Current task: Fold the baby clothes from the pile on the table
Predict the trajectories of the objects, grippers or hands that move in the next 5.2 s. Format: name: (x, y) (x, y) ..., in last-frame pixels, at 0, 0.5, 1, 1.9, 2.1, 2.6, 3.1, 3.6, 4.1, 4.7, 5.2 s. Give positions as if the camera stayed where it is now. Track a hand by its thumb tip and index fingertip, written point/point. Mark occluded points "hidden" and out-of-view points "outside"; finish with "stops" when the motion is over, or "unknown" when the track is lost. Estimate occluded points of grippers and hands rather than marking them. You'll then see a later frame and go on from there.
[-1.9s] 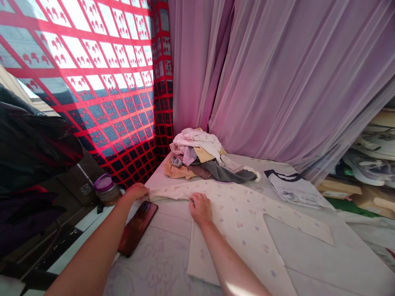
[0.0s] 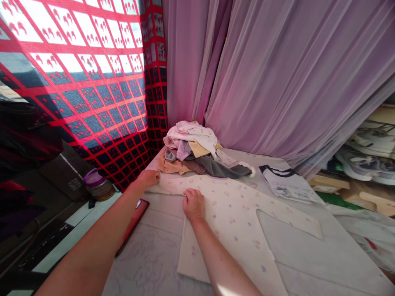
cream patterned long-sleeve baby shirt with purple collar: (225, 224) (226, 224) (226, 223) (225, 224) (225, 224) (226, 223) (225, 223) (225, 223) (224, 222) (218, 219) (218, 219)
left hand: (157, 179)/(158, 180) (159, 179)/(155, 177) (170, 193)/(171, 193) (180, 196)/(181, 188) (167, 191)/(168, 185) (146, 187)/(144, 192) (145, 186)/(144, 185) (160, 182)/(160, 182) (165, 186)/(169, 178) (194, 223)/(193, 207) (205, 240)/(202, 221)
right hand: (186, 198)/(182, 195) (186, 198)/(182, 195) (187, 197)/(183, 193) (187, 198)/(182, 197) (187, 198)/(182, 198) (187, 198)/(182, 198) (188, 198)/(182, 198) (188, 198)/(182, 198) (184, 195)/(181, 196) (231, 233)/(231, 217) (251, 252)/(249, 234)

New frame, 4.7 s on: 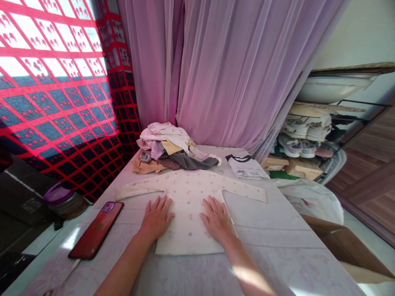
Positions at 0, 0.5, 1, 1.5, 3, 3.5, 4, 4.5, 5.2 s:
cream patterned long-sleeve baby shirt with purple collar: (193, 207) (193, 207) (195, 204) (195, 206) (204, 183) (200, 194) (199, 195) (198, 195) (196, 196)
left hand: (171, 213)/(171, 200) (181, 225)/(179, 210) (176, 224)/(177, 213) (181, 270)/(178, 231) (145, 153)/(142, 148) (179, 159)/(171, 152) (159, 201)/(159, 202) (160, 197)/(165, 194) (175, 222)/(183, 221)
right hand: (203, 214)/(204, 202) (218, 225)/(217, 212) (232, 221)/(230, 211) (235, 237)/(224, 229) (274, 173)/(266, 165) (217, 167)/(221, 155) (241, 206)/(240, 207) (255, 201)/(246, 196) (262, 208)/(254, 199)

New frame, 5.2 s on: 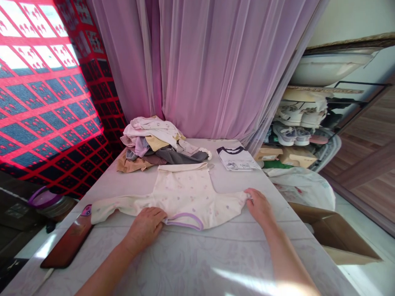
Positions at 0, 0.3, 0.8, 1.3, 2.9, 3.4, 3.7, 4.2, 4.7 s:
cream patterned long-sleeve baby shirt with purple collar: (184, 193) (183, 193) (182, 193) (183, 193) (191, 202) (191, 196) (193, 196) (188, 195) (189, 194)
left hand: (157, 223)/(167, 220) (189, 230)/(197, 220) (210, 235)/(216, 226) (209, 235)/(216, 226) (166, 167)/(168, 167) (178, 177)/(174, 165) (183, 192)/(181, 181) (143, 204)/(146, 200) unknown
right hand: (250, 200)/(242, 192) (255, 190)/(249, 186) (255, 186)/(258, 182) (261, 185)/(259, 184) (211, 163)/(210, 166) (201, 172)/(201, 165) (196, 180)/(198, 172) (191, 193)/(192, 184) (191, 193)/(192, 184)

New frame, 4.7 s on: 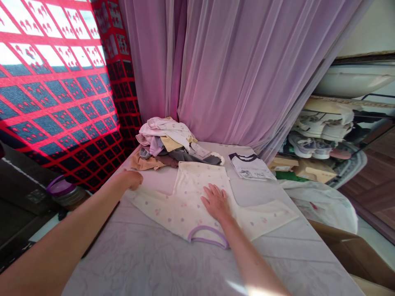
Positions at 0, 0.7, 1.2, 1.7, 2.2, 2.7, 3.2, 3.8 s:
right hand: (203, 197)/(204, 188) (204, 197)/(204, 189) (204, 197)/(204, 189) (196, 204)/(193, 198) (172, 230)/(173, 233) (171, 211)/(168, 208) (170, 212)/(167, 203) (170, 212)/(167, 202)

